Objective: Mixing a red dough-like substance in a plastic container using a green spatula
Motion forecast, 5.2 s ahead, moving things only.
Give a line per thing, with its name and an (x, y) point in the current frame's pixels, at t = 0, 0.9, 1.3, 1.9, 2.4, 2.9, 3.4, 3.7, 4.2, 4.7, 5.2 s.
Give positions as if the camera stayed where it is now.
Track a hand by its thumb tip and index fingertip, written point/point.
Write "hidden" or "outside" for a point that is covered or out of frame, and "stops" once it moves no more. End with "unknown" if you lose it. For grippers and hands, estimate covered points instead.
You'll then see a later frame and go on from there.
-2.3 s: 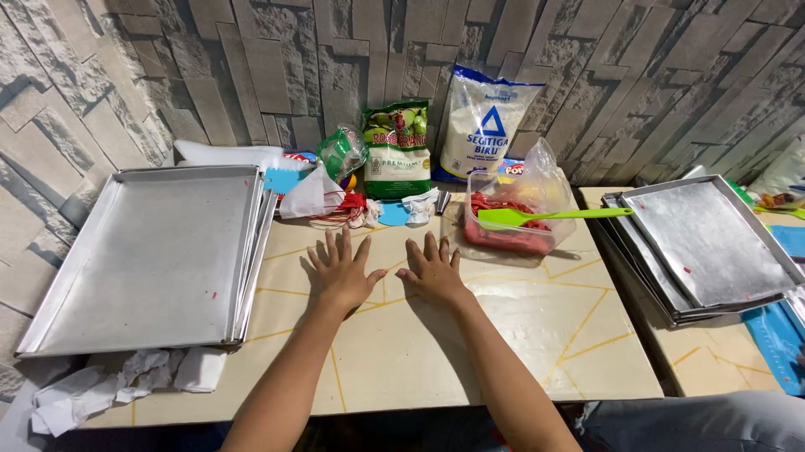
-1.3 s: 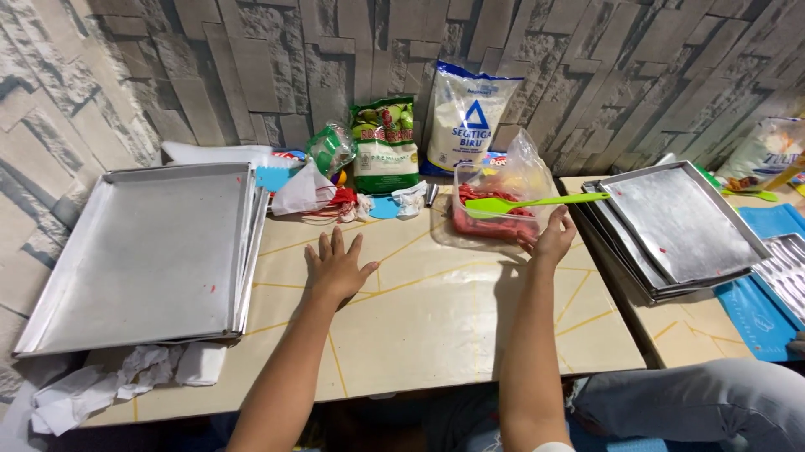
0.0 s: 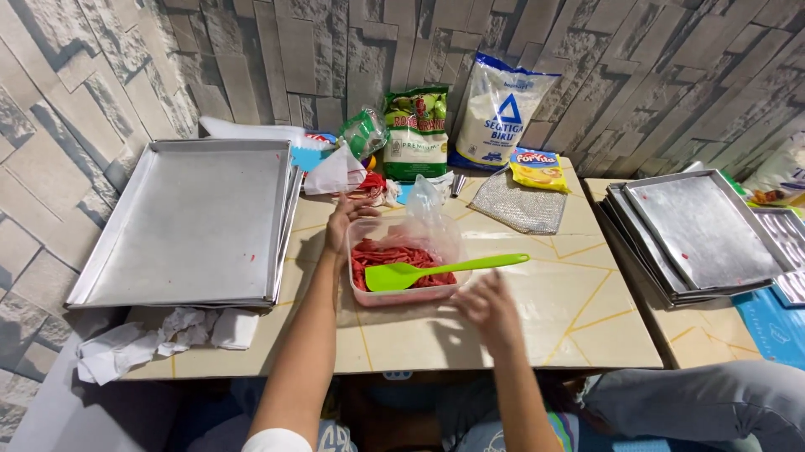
green spatula: (438, 269) (423, 239) (464, 219) (490, 217) (477, 206) (475, 199) (458, 206) (454, 210) (473, 209) stops
clear plastic piping bag with red dough: (428, 223) (428, 223) (423, 214) (426, 208) (333, 175) (346, 165) (396, 156) (400, 169) (366, 132) (340, 196) (318, 307)
left hand: (341, 190)/(373, 198) (383, 220)/(395, 199) (395, 222)/(399, 205) (407, 209)/(399, 210) (357, 171)/(357, 183) (362, 161)/(370, 170) (393, 164)/(392, 150) (386, 158)/(393, 149) (353, 140)/(355, 126) (324, 189)/(323, 183) (279, 297)/(295, 292)
right hand: (475, 285)/(489, 268) (462, 203)/(450, 191) (525, 171)/(510, 176) (535, 176)/(525, 180) (543, 174)/(527, 178) (544, 170)/(526, 176) (510, 173)/(500, 181) (496, 176)/(491, 183) (526, 170)/(511, 182) (539, 168)/(519, 178) (537, 173)/(516, 179)

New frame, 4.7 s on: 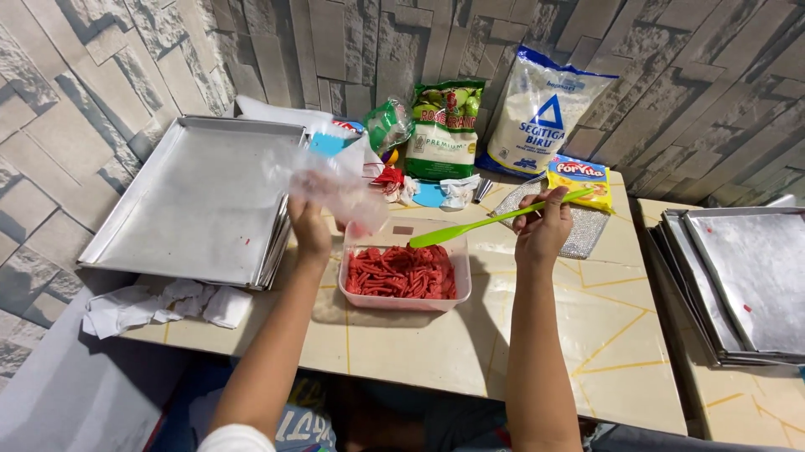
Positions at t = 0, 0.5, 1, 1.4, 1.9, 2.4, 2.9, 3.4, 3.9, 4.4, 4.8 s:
clear plastic container of red dough: (405, 267) (405, 267) (405, 267) (437, 266) (441, 267) (441, 267) (441, 267) (441, 267) (441, 267) (413, 281) (414, 282)
green spatula: (491, 220) (487, 219) (472, 226) (477, 224) (490, 223) (495, 222) (508, 222) (486, 222) (473, 229) (456, 236) (470, 221)
clear plastic piping bag with red dough: (335, 195) (311, 301) (322, 322) (326, 318) (301, 267) (303, 254) (303, 254) (291, 246) (304, 233) stops
left hand: (322, 185)/(321, 179) (275, 285)/(291, 282) (342, 283)/(333, 266) (374, 277)/(380, 280) (339, 252)/(342, 233) (366, 238)/(365, 233) (421, 219)/(428, 213) (345, 290)/(329, 261) (369, 194)/(384, 191) (377, 222)/(417, 230) (374, 241)/(425, 237)
right hand: (567, 187)/(544, 195) (566, 191)/(542, 195) (545, 195)/(522, 197) (544, 203)/(523, 201) (555, 206)/(536, 204) (559, 209)/(539, 206) (570, 210)/(550, 207) (551, 207)/(530, 205) (537, 208)/(516, 209) (536, 204)/(507, 202) (564, 192)/(501, 202)

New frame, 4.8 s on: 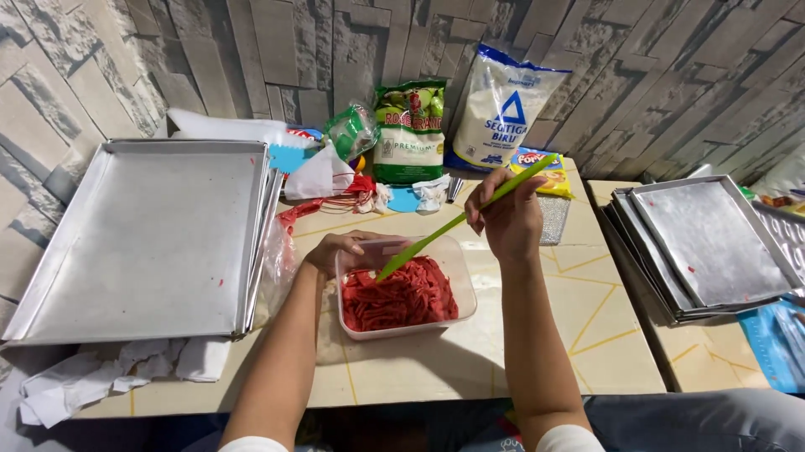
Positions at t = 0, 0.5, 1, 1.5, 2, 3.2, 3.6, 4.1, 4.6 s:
green spatula: (458, 220) (450, 232) (458, 235) (433, 250) (438, 245) (459, 238) (431, 245) (433, 248) (414, 257)
right hand: (548, 182)/(485, 197) (497, 185)/(494, 173) (493, 186)/(492, 178) (448, 212)/(445, 207) (455, 205)/(449, 199) (495, 190)/(485, 193) (434, 206)/(430, 212) (465, 209)/(460, 201) (421, 219)/(416, 216)

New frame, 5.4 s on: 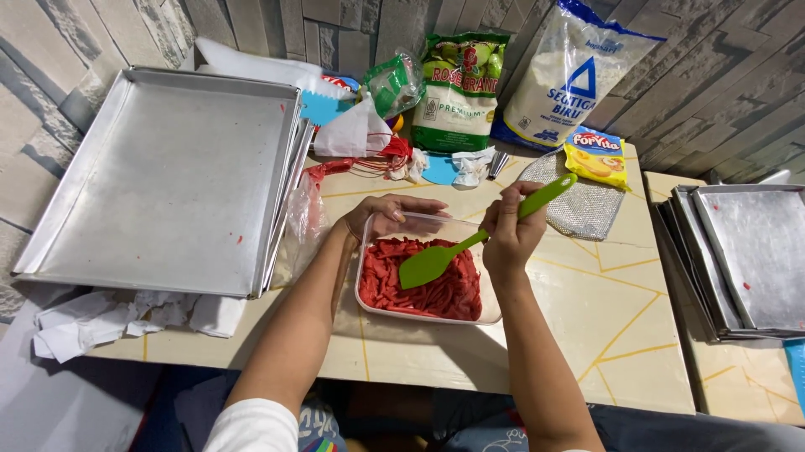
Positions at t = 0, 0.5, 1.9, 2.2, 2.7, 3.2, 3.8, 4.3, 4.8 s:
green spatula: (475, 239) (489, 228) (442, 227) (444, 230) (500, 235) (495, 223) (456, 236) (502, 230) (471, 228)
right hand: (516, 190)/(507, 190) (550, 194)/(538, 189) (484, 214)/(464, 219) (485, 202)/(467, 212) (563, 229)/(536, 218) (560, 201)/(526, 197) (458, 201)/(442, 217) (554, 179)/(539, 191) (490, 176)/(471, 192)

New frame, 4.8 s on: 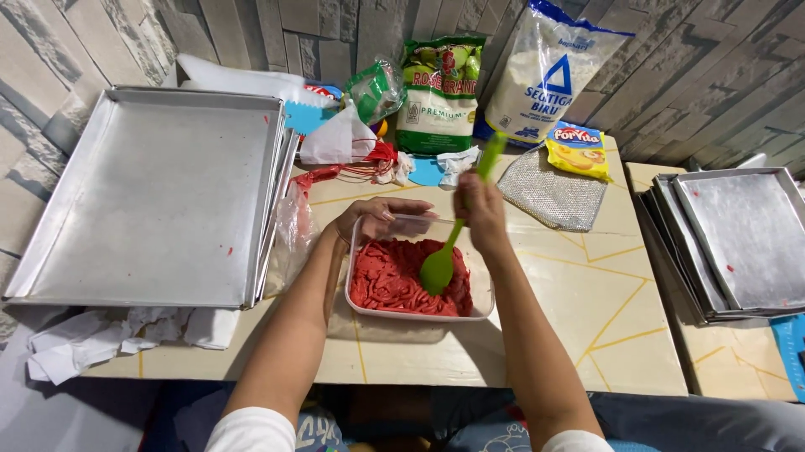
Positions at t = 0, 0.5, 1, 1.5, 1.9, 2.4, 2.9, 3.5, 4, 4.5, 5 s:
clear plastic container of red dough: (419, 269) (419, 268) (409, 297) (427, 278) (418, 280) (417, 279) (414, 278) (416, 278) (417, 270) stops
green spatula: (458, 226) (491, 220) (454, 238) (473, 223) (452, 230) (449, 256) (424, 267) (469, 258) (458, 252) (487, 239) (438, 245)
left hand: (389, 219)/(433, 206) (388, 218)/(431, 206) (391, 244)/(442, 222) (388, 235)/(440, 215) (388, 236)/(439, 213) (389, 231)/(439, 210) (391, 229)/(437, 212) (388, 229)/(438, 213) (389, 228)/(440, 216) (391, 228)/(439, 224) (388, 227)/(429, 224)
right hand: (473, 175)/(456, 191) (541, 179)/(520, 187) (471, 186)/(456, 200) (514, 188)/(495, 198) (469, 197)/(449, 210) (465, 219)/(444, 235) (418, 243)/(403, 249) (494, 215)/(501, 194) (470, 209)/(469, 197) (528, 188)/(528, 170) (501, 195)/(458, 236)

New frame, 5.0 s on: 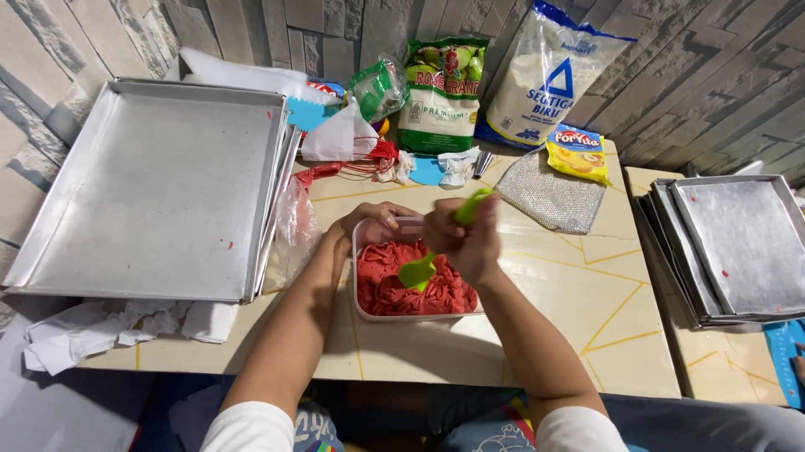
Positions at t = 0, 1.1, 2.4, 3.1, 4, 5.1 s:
green spatula: (440, 245) (458, 255) (444, 239) (436, 238) (412, 259) (419, 252)
right hand: (504, 196)/(461, 236) (520, 185)/(495, 232) (501, 174)/(470, 220) (493, 184)/(466, 227) (486, 233)/(452, 264) (476, 213)/(446, 249)

